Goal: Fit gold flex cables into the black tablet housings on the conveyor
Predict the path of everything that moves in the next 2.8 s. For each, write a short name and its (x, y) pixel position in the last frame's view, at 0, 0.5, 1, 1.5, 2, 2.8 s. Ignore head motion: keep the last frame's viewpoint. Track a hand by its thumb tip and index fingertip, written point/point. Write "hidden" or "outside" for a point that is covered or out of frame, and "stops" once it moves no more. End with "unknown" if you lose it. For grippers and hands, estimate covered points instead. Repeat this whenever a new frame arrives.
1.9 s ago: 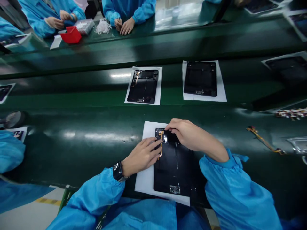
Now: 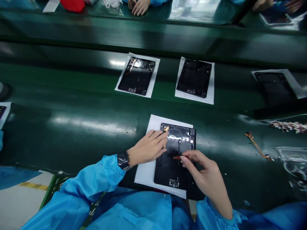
left hand: (165, 151)/(167, 142) (160, 157)/(167, 150) (159, 157)/(166, 151) (159, 158)/(167, 149) (159, 159)/(167, 141) (159, 159)/(167, 141)
right hand: (183, 159)/(183, 156) (182, 157)/(181, 155) (180, 158)/(180, 153) (172, 157)/(168, 154) (166, 158)/(163, 154) (164, 156)/(160, 158)

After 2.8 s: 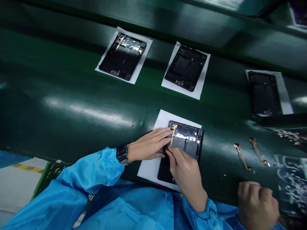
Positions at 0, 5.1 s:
black tablet housing on white sheet: (186, 68) (177, 156)
gold flex cable: (172, 138) (171, 39)
gold flex cable: (243, 158) (235, 176)
left hand: (164, 156)/(175, 140) (185, 198)/(179, 191)
right hand: (171, 154)/(166, 155) (278, 199)/(268, 187)

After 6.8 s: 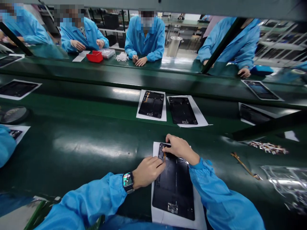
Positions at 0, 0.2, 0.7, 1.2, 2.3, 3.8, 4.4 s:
left hand: (163, 167)/(165, 165) (162, 167)/(165, 165) (163, 169)/(166, 167) (161, 169)/(165, 167) (163, 170)/(165, 167) (163, 175)/(166, 167) (159, 173)/(161, 169)
right hand: (164, 148)/(167, 142) (165, 145)/(167, 140) (165, 147)/(166, 141) (165, 147)/(166, 141) (165, 147)/(167, 141) (177, 146)/(171, 145) (176, 172)/(174, 170)

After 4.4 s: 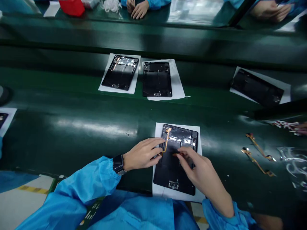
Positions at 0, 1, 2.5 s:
left hand: (161, 156)/(163, 152) (159, 156)/(163, 143) (160, 151)/(164, 140)
right hand: (179, 156)/(177, 154) (166, 159)/(164, 154) (186, 149)/(183, 146)

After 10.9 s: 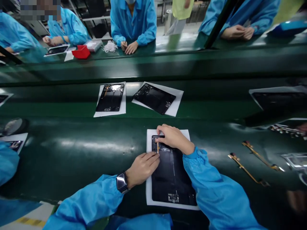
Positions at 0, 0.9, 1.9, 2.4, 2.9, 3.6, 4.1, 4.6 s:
left hand: (157, 164)/(159, 161) (155, 161)/(159, 158) (158, 165)/(160, 162) (159, 164)/(161, 152) (156, 174)/(159, 165) (153, 172)/(155, 153) stops
right hand: (157, 140)/(159, 135) (157, 140)/(159, 135) (157, 140)/(159, 134) (157, 139)/(159, 134) (168, 139)/(161, 140) (160, 167)/(156, 167) (159, 171)/(153, 166) (159, 168)/(152, 167)

